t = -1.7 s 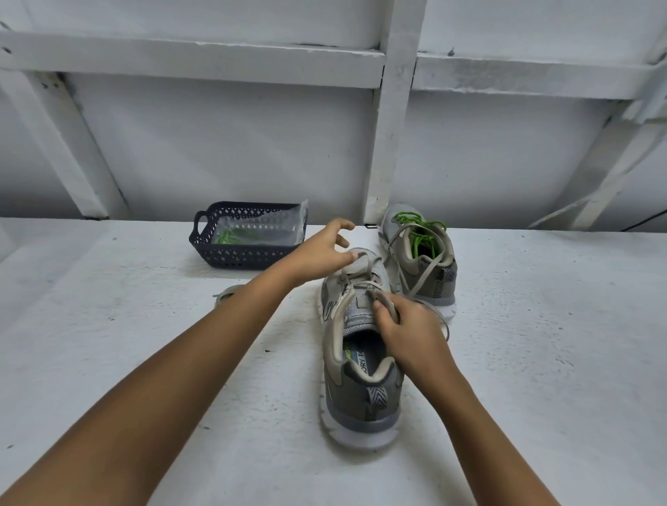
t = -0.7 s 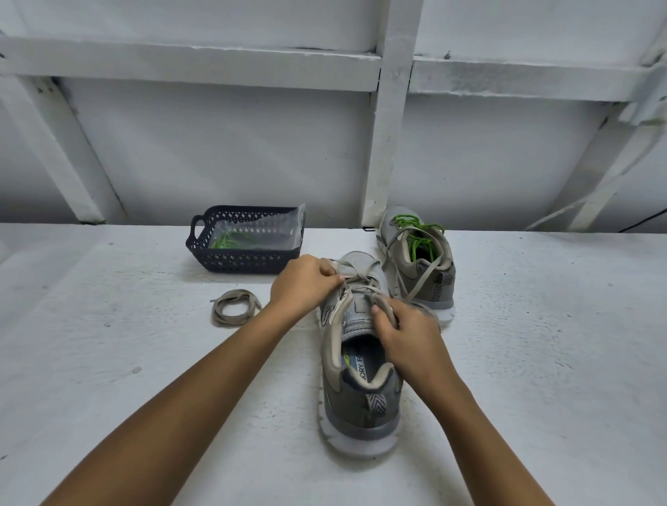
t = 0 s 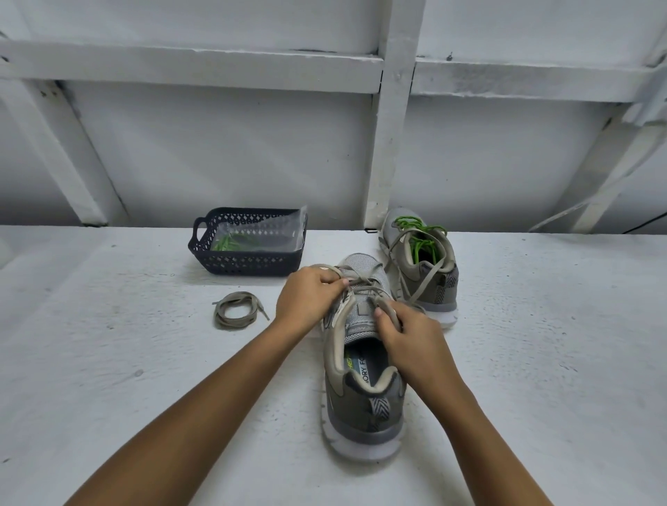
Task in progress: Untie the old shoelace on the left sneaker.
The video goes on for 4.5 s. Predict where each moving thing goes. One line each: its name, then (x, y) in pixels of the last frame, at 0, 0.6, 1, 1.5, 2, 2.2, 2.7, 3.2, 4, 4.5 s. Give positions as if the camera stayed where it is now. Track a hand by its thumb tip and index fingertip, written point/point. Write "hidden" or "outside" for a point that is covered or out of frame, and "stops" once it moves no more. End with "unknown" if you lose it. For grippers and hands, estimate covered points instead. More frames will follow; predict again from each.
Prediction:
left hand: (346, 276)/(346, 283) (341, 269)/(342, 284) (347, 281)/(343, 292) (341, 265)/(340, 284) (314, 244)/(318, 259) (348, 279)/(347, 289) (341, 272)/(339, 281) (321, 253)/(326, 274) (342, 315)/(348, 291) (341, 320)/(358, 299)
right hand: (379, 305)/(370, 301) (378, 306)/(370, 305) (378, 305)/(371, 304) (377, 305)/(370, 302) (379, 305)/(371, 302) (377, 306)/(369, 300) (378, 307)/(370, 301) (384, 281)/(381, 311) (384, 258)/(383, 257) (397, 254)/(394, 253)

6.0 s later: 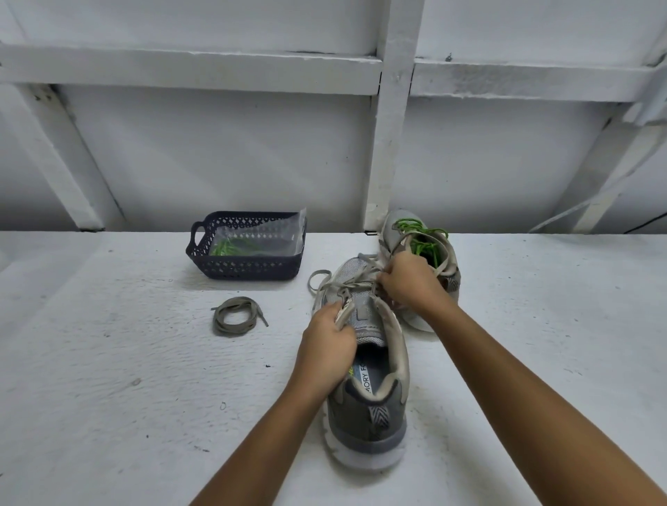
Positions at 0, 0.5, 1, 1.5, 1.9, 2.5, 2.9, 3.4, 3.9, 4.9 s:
gray shoelace: (365, 278) (366, 280) (370, 279) (377, 274) (377, 275) (384, 278) (374, 279) (362, 279) stops
left hand: (345, 325)/(354, 298) (344, 325)/(351, 297) (344, 323)/(352, 294) (344, 326)/(364, 309) (345, 324)/(363, 304) (334, 283)/(350, 294) (343, 274)/(345, 280) (318, 229)/(312, 224) (332, 255)/(334, 261) (331, 259)/(338, 243)
right hand: (382, 271)/(387, 284) (382, 276)/(387, 286) (379, 247)/(394, 272) (400, 220)/(396, 251) (399, 244)/(396, 253) (361, 295)/(369, 286) (375, 305)/(372, 292) stops

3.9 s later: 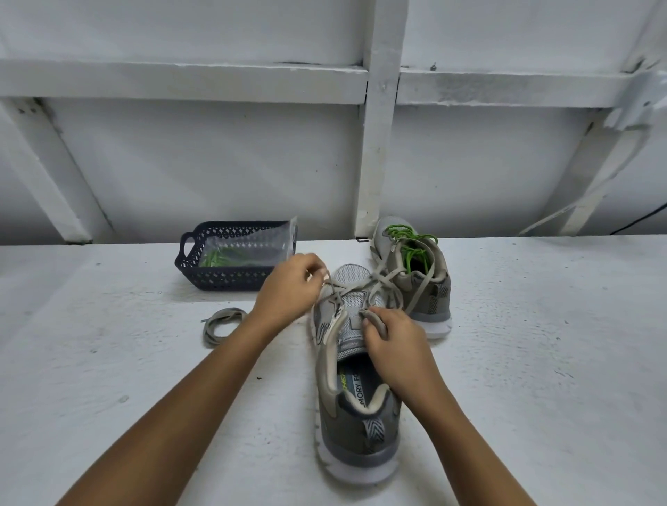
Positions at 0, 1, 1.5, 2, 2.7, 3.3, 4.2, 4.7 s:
gray shoelace: (354, 287) (352, 291) (336, 286) (340, 291) (338, 292) (332, 287) (330, 270) (340, 239)
left hand: (322, 264)/(325, 269) (322, 267)/(328, 251) (289, 234)/(291, 232) (326, 274)/(323, 276) (331, 281)/(331, 284) (336, 279)/(333, 298) (331, 242)/(341, 248) (338, 259)/(344, 260)
right hand: (367, 312)/(364, 298) (367, 311)/(363, 301) (368, 313)/(363, 301) (367, 312)/(363, 297) (367, 312)/(363, 302) (367, 313)/(363, 300) (359, 265)/(363, 240) (336, 224)/(326, 226)

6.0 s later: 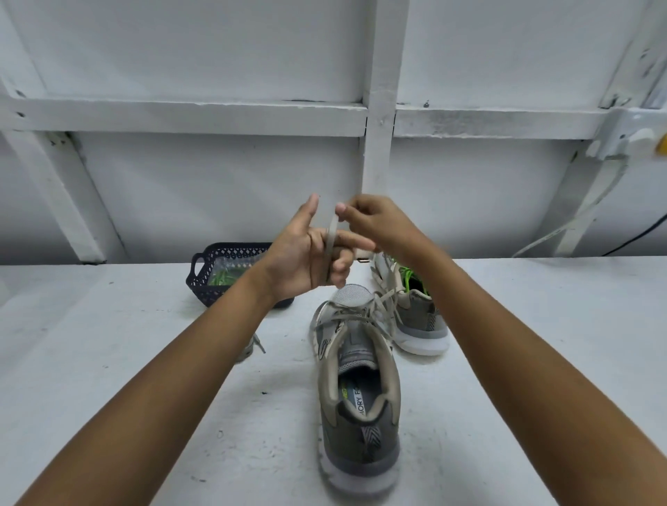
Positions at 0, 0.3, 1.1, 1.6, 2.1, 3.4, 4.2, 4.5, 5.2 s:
gray shoelace: (331, 245) (321, 241) (329, 256) (306, 241) (325, 258) (320, 247) (327, 258) (318, 241) (321, 262)
left hand: (322, 196)/(375, 252) (295, 179)/(363, 212) (313, 194)/(381, 255) (281, 185)/(344, 220) (316, 201)/(373, 271) (298, 187)/(368, 239) (318, 200)/(374, 264) (297, 182)/(366, 230) (313, 202)/(365, 266)
right hand: (337, 207)/(339, 222) (324, 272)/(319, 292) (337, 224)/(341, 241) (318, 258)/(318, 284) (331, 195)/(333, 214) (334, 267)/(329, 276) (328, 198)/(330, 219) (328, 271)/(324, 287) (321, 204)/(326, 215)

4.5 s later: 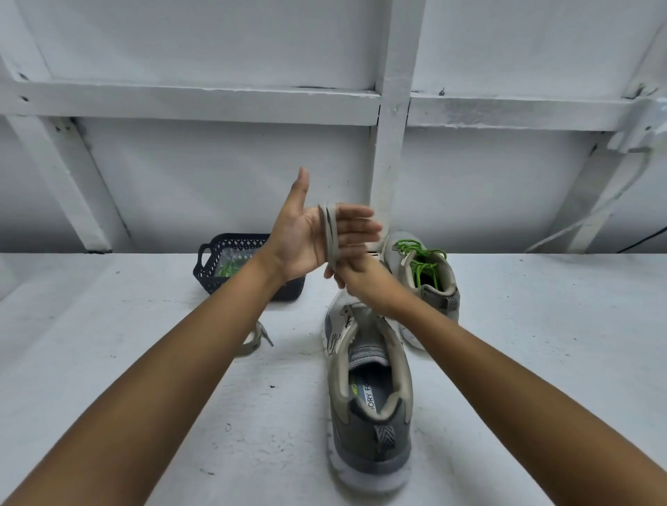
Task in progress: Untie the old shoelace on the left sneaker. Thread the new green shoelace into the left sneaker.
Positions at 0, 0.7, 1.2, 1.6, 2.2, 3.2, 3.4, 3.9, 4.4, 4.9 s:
gray shoelace: (329, 234) (334, 255) (335, 255) (336, 262) (320, 263) (260, 347) (260, 345) (255, 348) stops
clear plastic bag: (236, 261) (236, 261) (236, 261) (236, 261) (236, 261) (236, 261) (236, 261) (259, 248) (243, 244) (246, 238)
left hand: (309, 171)/(380, 223) (325, 193)/(379, 261) (332, 195)/(381, 256) (358, 220)/(377, 263) (324, 244)/(317, 256) (254, 326)/(249, 320) (255, 329)/(254, 322) (273, 255)/(272, 255) (293, 254)/(292, 263) (290, 250)/(295, 255)
right hand: (339, 264)/(334, 281) (334, 195)/(339, 207) (348, 237)/(329, 241) (344, 249)/(330, 262) (332, 248)/(322, 258) (283, 339)/(281, 348) (279, 338)/(285, 349) (311, 231)/(311, 237) (318, 236)/(318, 237) (307, 221)/(305, 225)

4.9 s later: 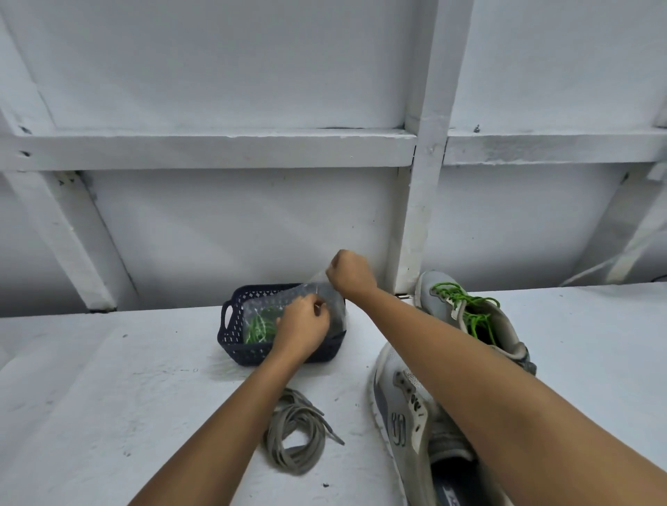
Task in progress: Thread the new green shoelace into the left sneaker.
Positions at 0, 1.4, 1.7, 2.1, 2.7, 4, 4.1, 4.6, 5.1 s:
green shoelace: (260, 328) (393, 322) (400, 314) (376, 275) (394, 272) (432, 357) (430, 359) (443, 370) (443, 370)
clear plastic bag: (290, 307) (465, 316) (471, 310) (456, 290) (463, 301) (356, 305) (359, 306) (417, 316) (455, 328)
left hand: (324, 304)/(329, 310) (433, 263)/(440, 272) (358, 269)/(371, 277) (359, 250)/(366, 262) (357, 228)/(361, 242) (303, 276)/(310, 277) (301, 279)/(313, 281) (353, 308)/(353, 343) (431, 359)/(396, 222)
right hand: (337, 269)/(336, 273) (443, 291)/(418, 280) (452, 286)/(438, 266) (443, 306)/(435, 294) (429, 317)/(420, 303) (443, 353)/(443, 357) (433, 362)/(427, 335) (432, 307)/(425, 302) (412, 287)/(401, 280)

